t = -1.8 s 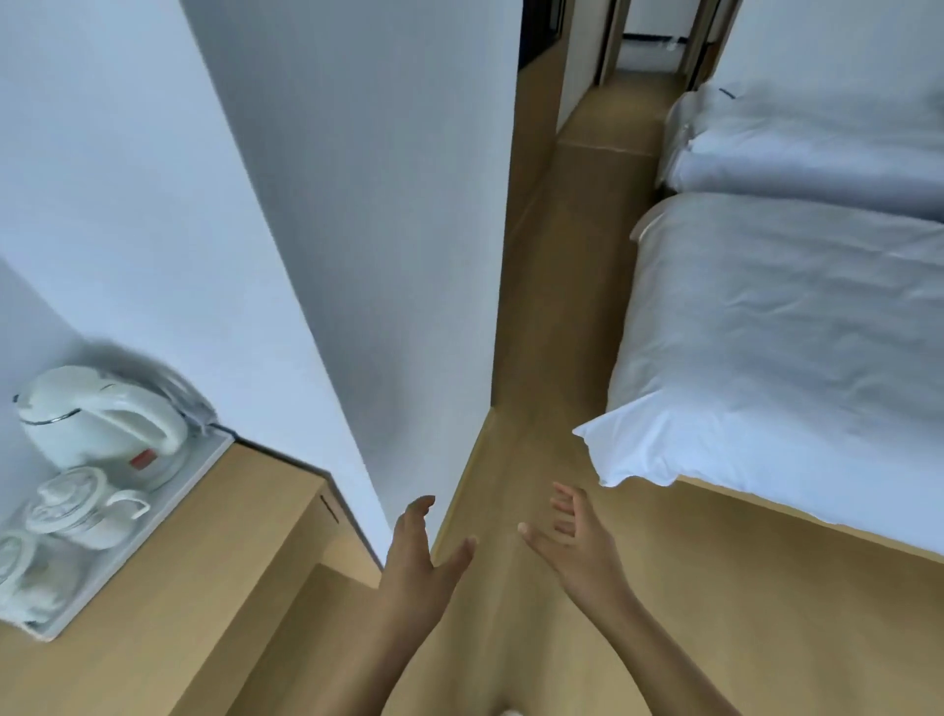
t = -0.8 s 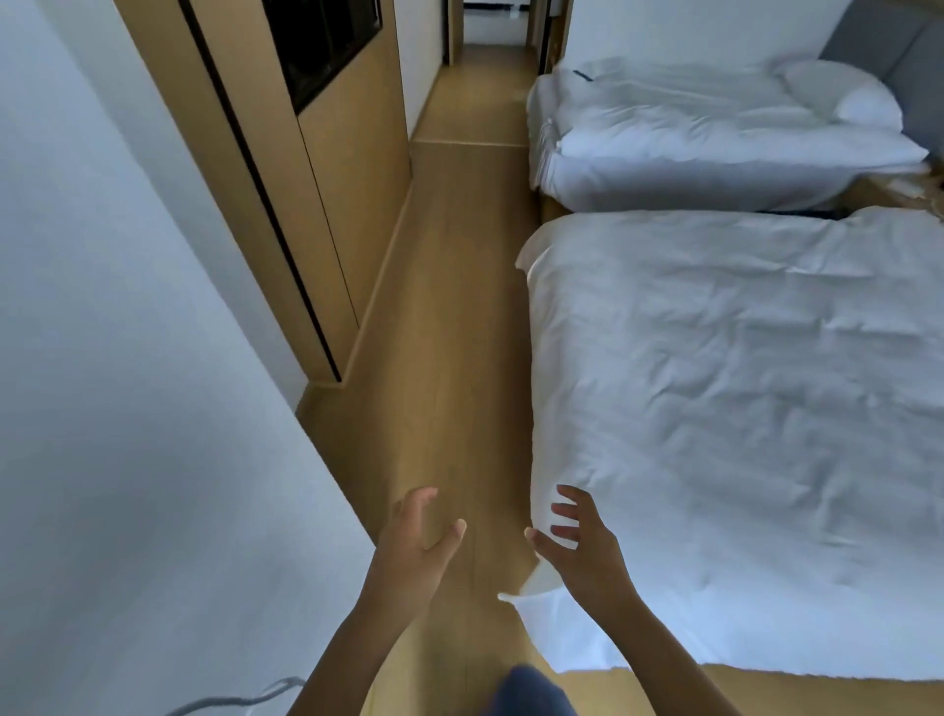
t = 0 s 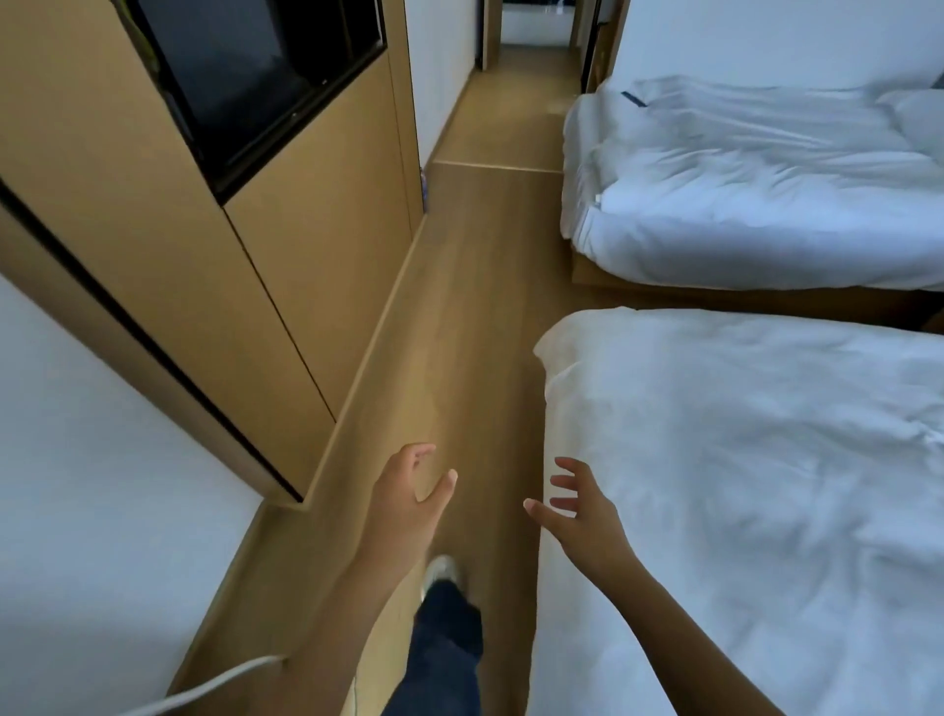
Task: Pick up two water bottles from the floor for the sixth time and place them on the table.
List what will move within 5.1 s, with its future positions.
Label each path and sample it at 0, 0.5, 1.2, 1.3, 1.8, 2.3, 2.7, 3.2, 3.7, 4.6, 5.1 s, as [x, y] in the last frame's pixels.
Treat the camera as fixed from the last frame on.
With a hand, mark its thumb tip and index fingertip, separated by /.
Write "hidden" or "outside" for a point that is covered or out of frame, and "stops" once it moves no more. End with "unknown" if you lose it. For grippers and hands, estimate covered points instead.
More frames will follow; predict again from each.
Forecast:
left hand: [453, 469]/[438, 441] [452, 248]/[442, 239] [468, 129]/[461, 124] [471, 118]/[463, 114] [464, 73]/[458, 71] [462, 55]/[455, 54] [461, 35]/[455, 36] [445, 31]/[439, 34] [418, 30]/[410, 34] [419, 83]/[415, 88] [417, 143]/[410, 147]
right hand: [522, 493]/[550, 456] [486, 263]/[508, 253] [499, 134]/[510, 127] [499, 127]/[510, 121] [489, 84]/[500, 81] [486, 63]/[493, 60] [481, 40]/[487, 38] [461, 30]/[464, 28] [435, 27]/[431, 28] [426, 75]/[418, 78] [424, 137]/[417, 139]

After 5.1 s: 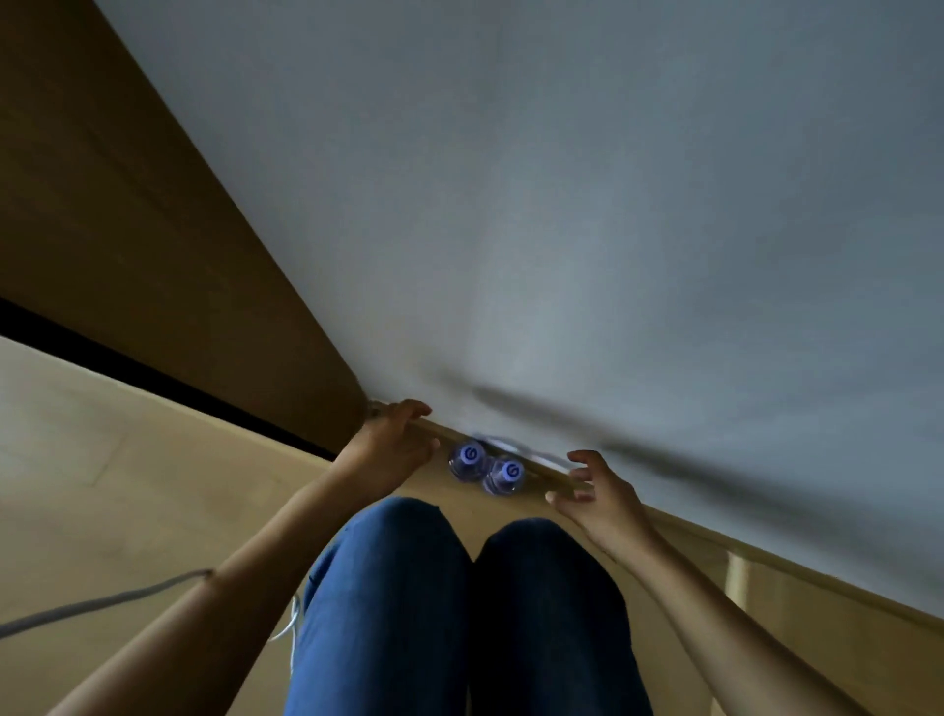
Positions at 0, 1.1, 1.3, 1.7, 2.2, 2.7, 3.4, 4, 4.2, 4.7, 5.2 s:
clear water bottle with purple cap: [469, 461] [468, 462] [461, 471] [431, 468] outside hidden hidden hidden hidden hidden hidden
clear water bottle with purple cap: [504, 475] [508, 474] [503, 475] [491, 470] [220, 536] hidden hidden hidden hidden hidden hidden
left hand: [434, 438]/[430, 407] [479, 487]/[478, 446] [474, 494]/[470, 455] [456, 496]/[439, 441] unknown
right hand: [547, 494]/[564, 455] [485, 495]/[504, 460] [483, 497]/[495, 462] [467, 508]/[475, 452] unknown

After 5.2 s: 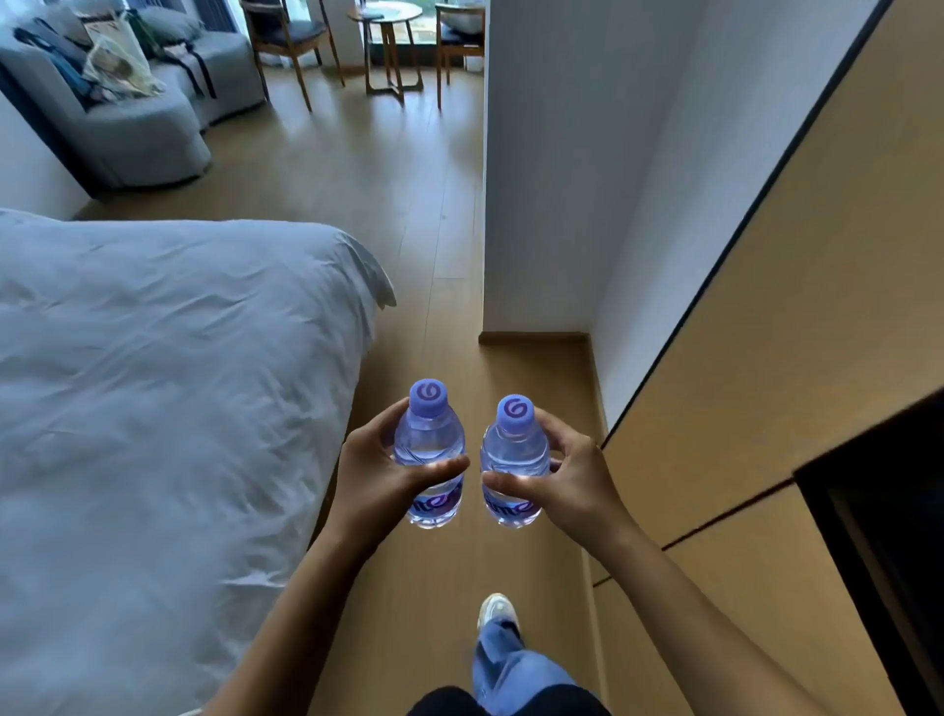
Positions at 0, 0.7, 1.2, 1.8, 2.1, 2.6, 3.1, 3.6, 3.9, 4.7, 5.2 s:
clear water bottle with purple cap: [429, 453] [405, 178] [385, 94] [382, 39] [374, 16] outside outside outside outside outside outside
clear water bottle with purple cap: [515, 461] [451, 180] [420, 104] [405, 33] [399, 16] [412, 0] outside outside outside outside outside
left hand: [465, 463]/[446, 421] [426, 191]/[413, 169] [402, 103]/[390, 90] [396, 48]/[388, 38] [385, 28]/[381, 15] [399, 3]/outside outside outside outside [527, 7]/outside [526, 9]/outside
right hand: [484, 483]/[507, 413] [435, 194]/[449, 171] [407, 112]/[419, 104] [394, 38]/[405, 35] [389, 25]/[402, 17] [405, 10]/[416, 3] outside outside outside [528, 4]/[538, 2] [527, 11]/[538, 1]

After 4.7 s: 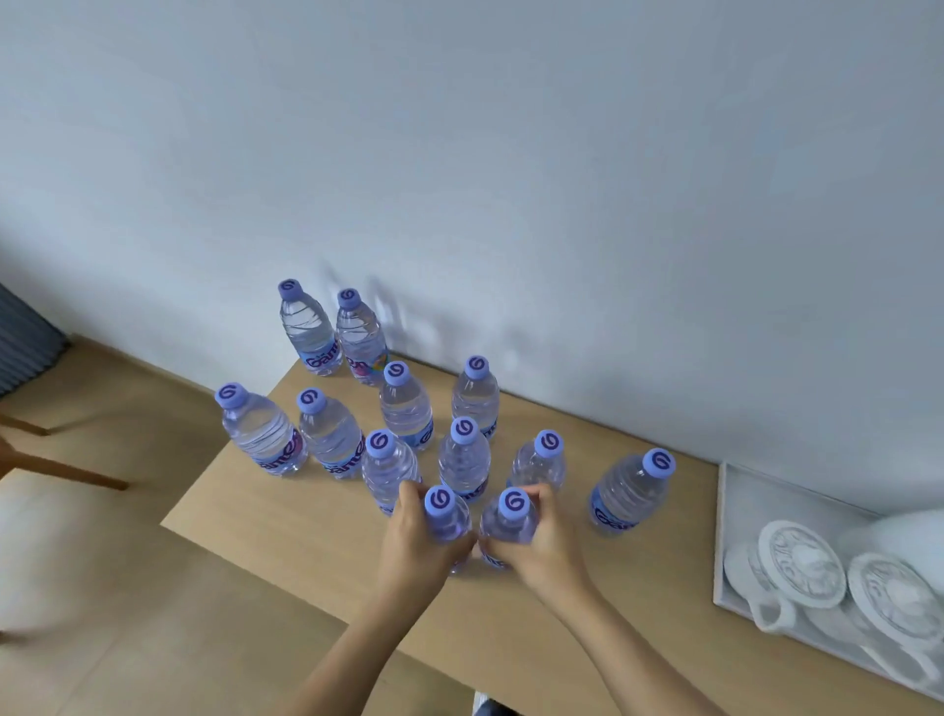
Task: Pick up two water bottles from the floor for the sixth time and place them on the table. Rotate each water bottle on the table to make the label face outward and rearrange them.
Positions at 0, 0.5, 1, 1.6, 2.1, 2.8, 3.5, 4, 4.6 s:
clear water bottle with purple cap: [447, 523] [442, 528] [439, 529] [406, 553] hidden hidden hidden hidden hidden
clear water bottle with purple cap: [507, 526] [503, 527] [499, 531] [484, 541] hidden hidden hidden hidden hidden
clear water bottle with purple cap: [361, 338] [361, 338] [361, 338] [361, 338] [361, 338] [353, 340] [271, 138] [309, 76] [440, 49]
left hand: [468, 541]/[434, 512] [468, 548]/[431, 514] [477, 559]/[435, 514] [336, 389]/[308, 354] [239, 288]/[231, 268] [247, 296]/[249, 282] [263, 198]/[289, 142] [232, 103]/[394, 114] [439, 207]/[472, 92]
right hand: [481, 544]/[512, 506] [487, 550]/[515, 508] [469, 559]/[507, 503] [396, 381]/[408, 342] [329, 309]/[357, 286] [341, 338]/[357, 315] [202, 40]/outside outside outside

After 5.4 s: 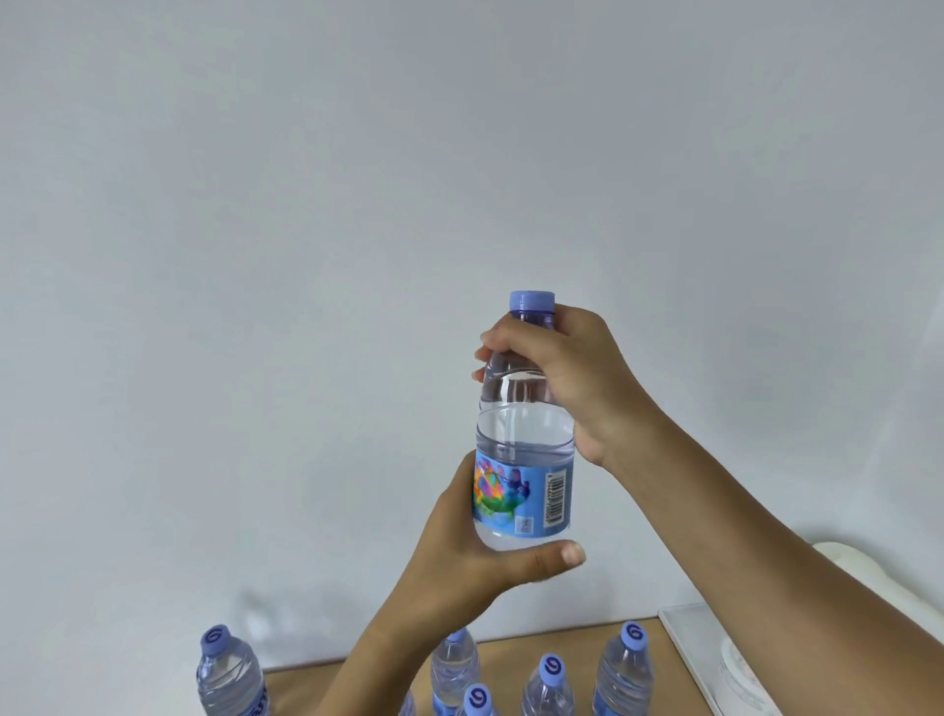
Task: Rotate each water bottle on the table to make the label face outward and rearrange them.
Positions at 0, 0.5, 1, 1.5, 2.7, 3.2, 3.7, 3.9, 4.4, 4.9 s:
clear water bottle with purple cap: [524, 431] [554, 449] [573, 439] [584, 440] [716, 477] [808, 551] [832, 597] [859, 612] [900, 701] outside
left hand: [581, 545]/[538, 466] [592, 564]/[579, 498] [635, 555]/[589, 476] [623, 546]/[616, 478] [766, 616]/[716, 524] [866, 689]/[788, 584] outside/[809, 628] outside/[826, 646] outside outside
right hand: [487, 337]/[492, 342] [522, 321]/[501, 331] [537, 333]/[549, 338] [550, 320]/[534, 329] [693, 399]/[691, 409] [798, 489]/[782, 477] [839, 547]/[820, 535] [867, 571]/[843, 548] [905, 675]/[882, 648] outside

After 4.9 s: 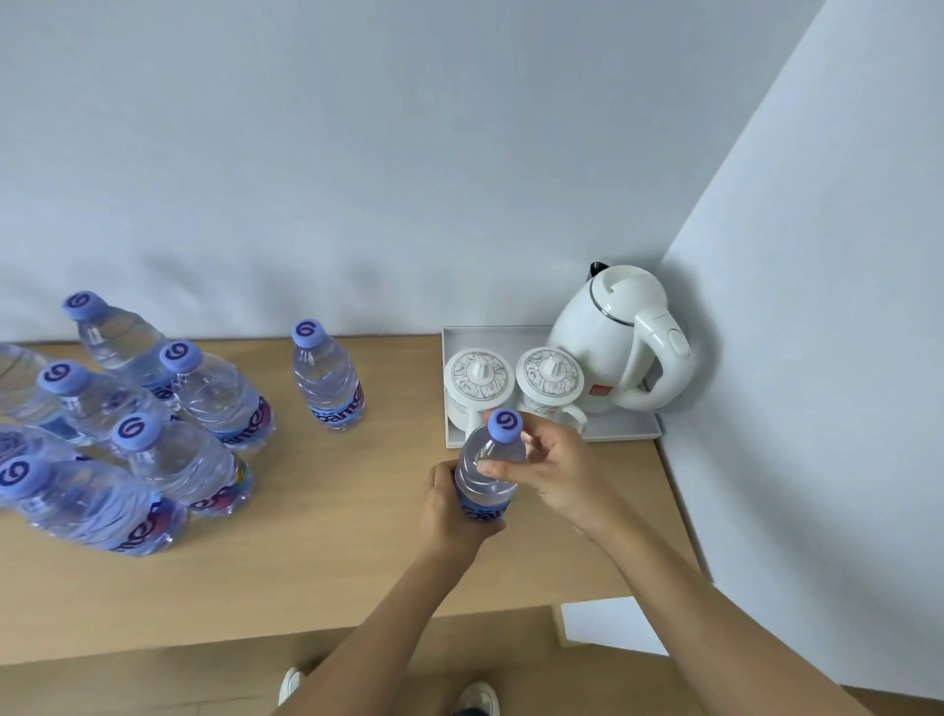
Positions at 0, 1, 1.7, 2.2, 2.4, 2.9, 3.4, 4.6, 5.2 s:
clear water bottle with purple cap: [490, 466] [484, 453] [485, 449] [476, 451] stops
clear water bottle with purple cap: [327, 376] [327, 376] [327, 376] [327, 376] [327, 376] [329, 379] [339, 341] [384, 223] [394, 181]
left hand: [503, 527]/[473, 476] [502, 501]/[461, 457] [487, 501]/[453, 453] [354, 445]/[304, 409] [323, 432]/[269, 393] [315, 424]/[273, 383] [352, 418]/[331, 364] [406, 354]/[366, 270] [413, 339]/[364, 242]
right hand: [484, 466]/[483, 429] [469, 460]/[473, 413] [465, 459]/[479, 396] [360, 361]/[376, 319] [312, 368]/[342, 323] [278, 377]/[306, 354] [245, 278]/[281, 283] [261, 91]/[308, 70] [245, 58]/outside

